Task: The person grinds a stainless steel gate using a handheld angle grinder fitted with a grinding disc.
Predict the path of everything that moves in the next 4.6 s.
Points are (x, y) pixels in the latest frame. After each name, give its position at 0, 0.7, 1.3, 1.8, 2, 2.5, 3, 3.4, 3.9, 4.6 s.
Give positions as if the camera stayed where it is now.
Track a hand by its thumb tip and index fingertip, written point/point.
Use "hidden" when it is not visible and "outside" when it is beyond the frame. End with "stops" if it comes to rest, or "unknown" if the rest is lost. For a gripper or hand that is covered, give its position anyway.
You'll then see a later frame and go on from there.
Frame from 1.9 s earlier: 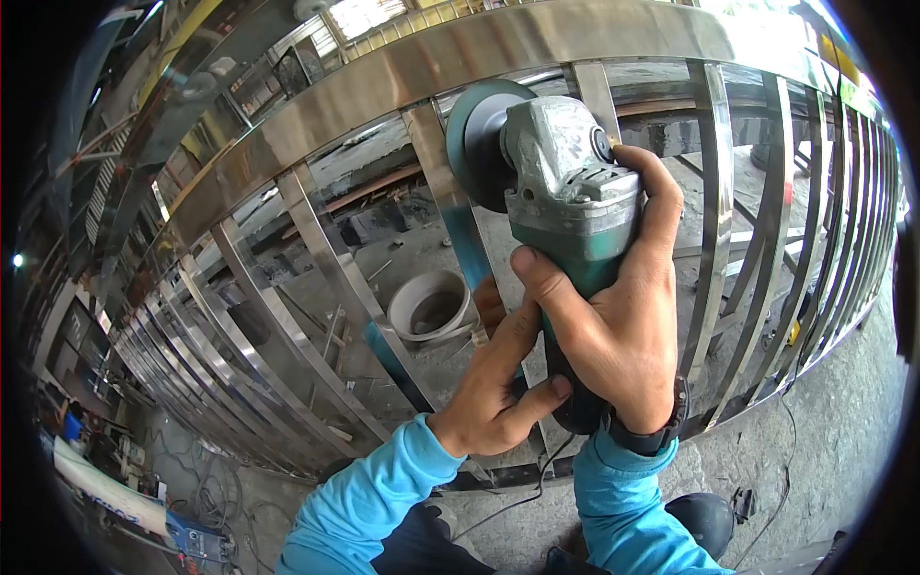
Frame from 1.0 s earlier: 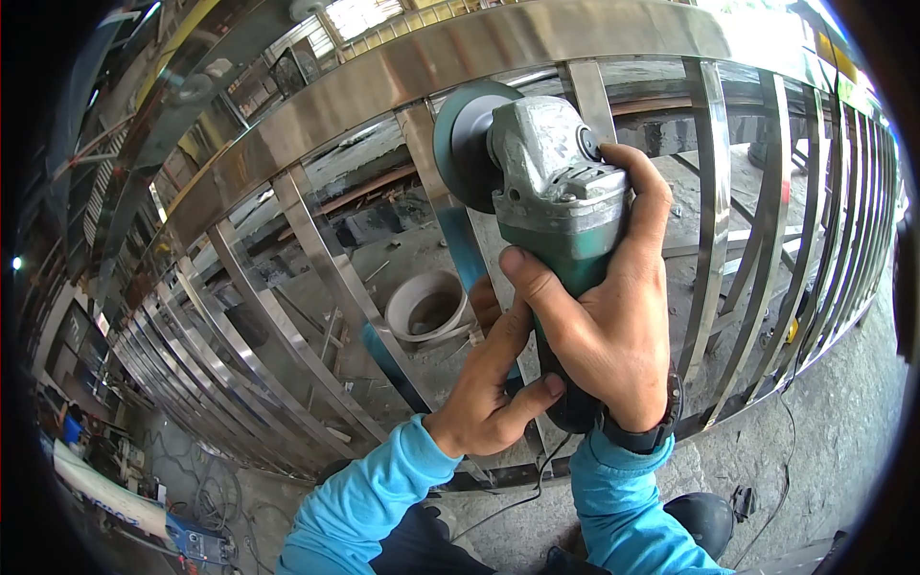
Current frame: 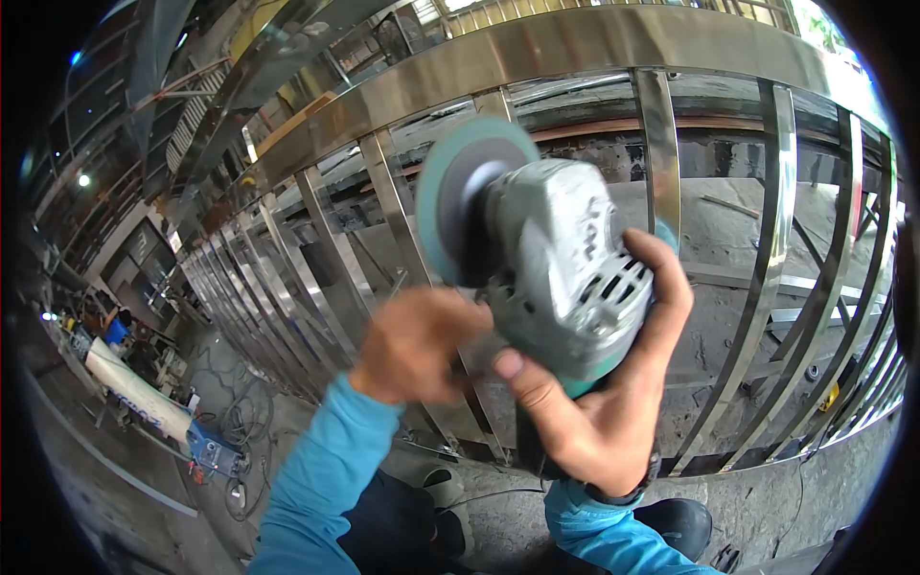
green and silver angle grinder: (553, 295) (386, 372) (432, 392) (328, 421) (299, 431) (260, 391) (255, 367) (260, 367) (257, 367) (221, 372)
left hand: (491, 371)/(475, 307) (361, 159)/(357, 118) (341, 146)/(316, 103) (275, 186)/(256, 156) (257, 202)/(238, 171) (239, 213)/(224, 188) (221, 226)/(212, 201) (234, 216)/(226, 189) (221, 227)/(211, 205) (210, 237)/(197, 220)
right hand: (501, 359)/(636, 232) (344, 468)/(484, 274) (389, 359)/(523, 324) (286, 408)/(338, 412) (266, 430)/(310, 413) (233, 386)/(276, 374) (236, 375)/(288, 335) (244, 377)/(280, 341) (241, 371)/(283, 345) (209, 373)/(237, 361)

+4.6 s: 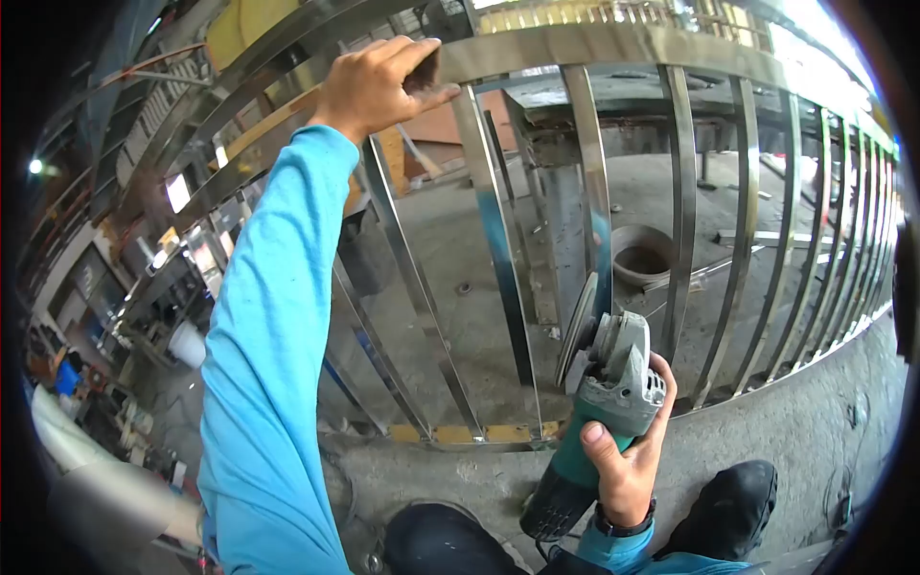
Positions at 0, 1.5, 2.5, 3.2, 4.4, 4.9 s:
green and silver angle grinder: (601, 410) (520, 372) (402, 413) (388, 420) stops
left hand: (452, 91)/(433, 43) (334, 134)/(342, 80) (276, 164)/(269, 126) (257, 178)/(250, 150) (199, 220)/(196, 187) (192, 227)/(182, 202)
right hand: (589, 427)/(650, 354) (518, 387)/(521, 311) (383, 428)/(424, 368) (372, 431)/(406, 378) (375, 436)/(407, 387) (373, 441)/(406, 387)

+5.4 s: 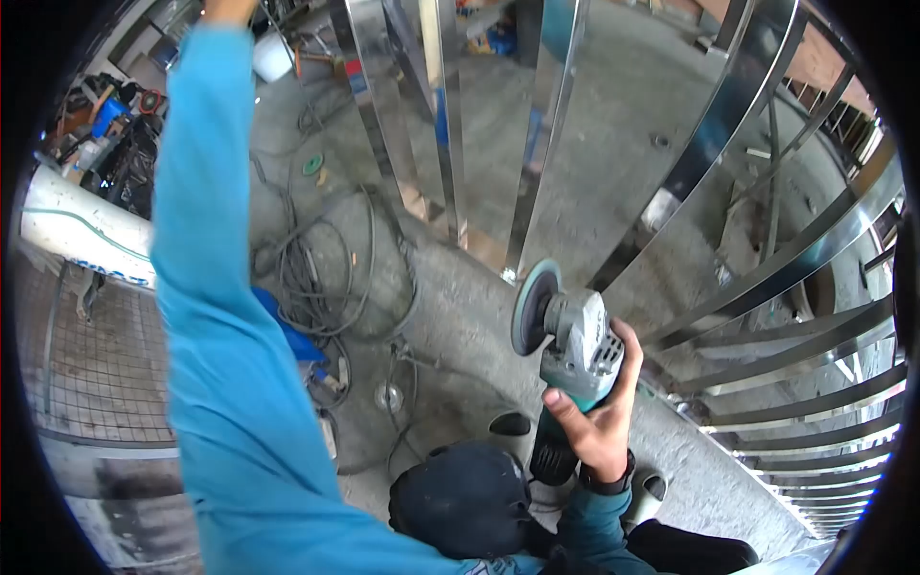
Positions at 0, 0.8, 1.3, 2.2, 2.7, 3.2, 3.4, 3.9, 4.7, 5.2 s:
green and silver angle grinder: (503, 366) (444, 337) (459, 375) (475, 368) (450, 376) (507, 377) (507, 372) (487, 366) (498, 362) (498, 362)

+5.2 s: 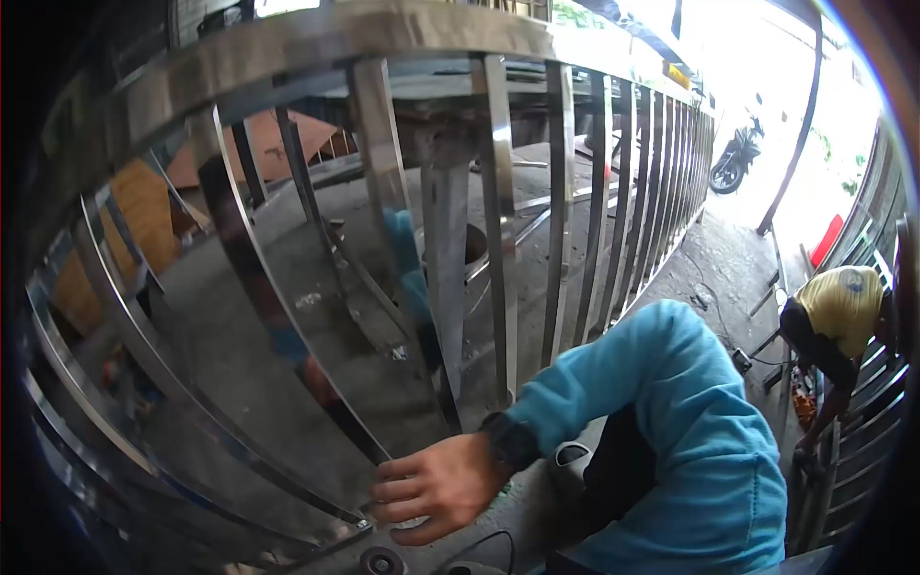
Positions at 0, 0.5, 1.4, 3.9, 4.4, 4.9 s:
left hand: (225, 482)/(179, 467) (174, 175)/(133, 60) outside/(389, 19) (130, 90)/(99, 139) (108, 59)/(91, 115) unknown
right hand: (430, 529)/(394, 530) (505, 430)/(481, 409) (568, 340)/(534, 330) (566, 34)/(559, 40) (494, 84)/(494, 61) unknown

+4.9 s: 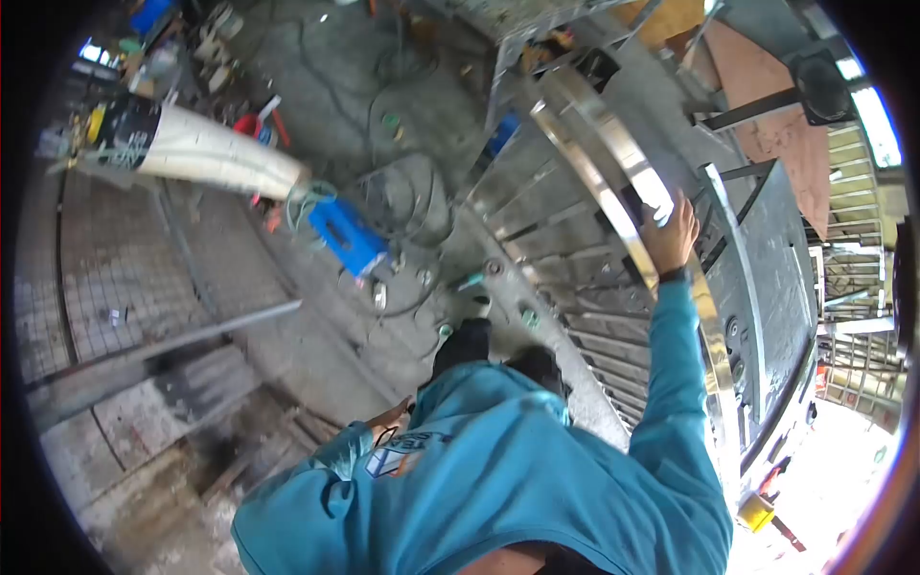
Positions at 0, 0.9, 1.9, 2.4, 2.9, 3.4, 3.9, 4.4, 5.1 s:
right hand: (644, 209)/(672, 194) (648, 198)/(675, 191) (649, 229)/(674, 202) (577, 111)/(603, 82) (316, 82)/(321, 83) (310, 32)/(318, 35) (337, 22)/(339, 26) outside outside

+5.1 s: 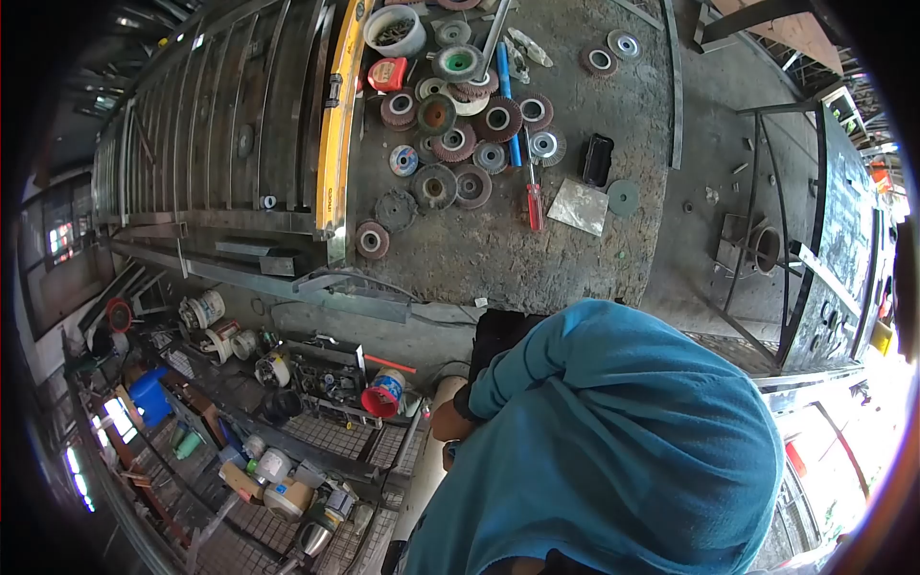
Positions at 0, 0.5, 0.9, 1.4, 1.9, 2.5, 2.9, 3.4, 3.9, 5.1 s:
grey abrasive disc with green center: (459, 62) (459, 62) (459, 62) (459, 62) (459, 62) (447, 65) (548, 59) (561, 77) (492, 100) (492, 100)
dark abrasive disc with orange center: (436, 114) (436, 114) (436, 114) (436, 114) (436, 114) (436, 114) (436, 114) (436, 114) (429, 127) (405, 154)
left hand: (410, 412)/(408, 408) (397, 418)/(394, 415) (402, 398)/(400, 397) (441, 177)/(406, 175) (439, 175)/(406, 175) unknown
right hand: (453, 439)/(451, 431) (504, 119)/(511, 109) (523, 134)/(526, 129) (492, 40)/(499, 25) (447, 10)/outside (450, 88)/(436, 52) (531, 78)/(547, 38) (545, 100)/(557, 55) (437, 140)/(408, 109) (410, 176)/(392, 142)

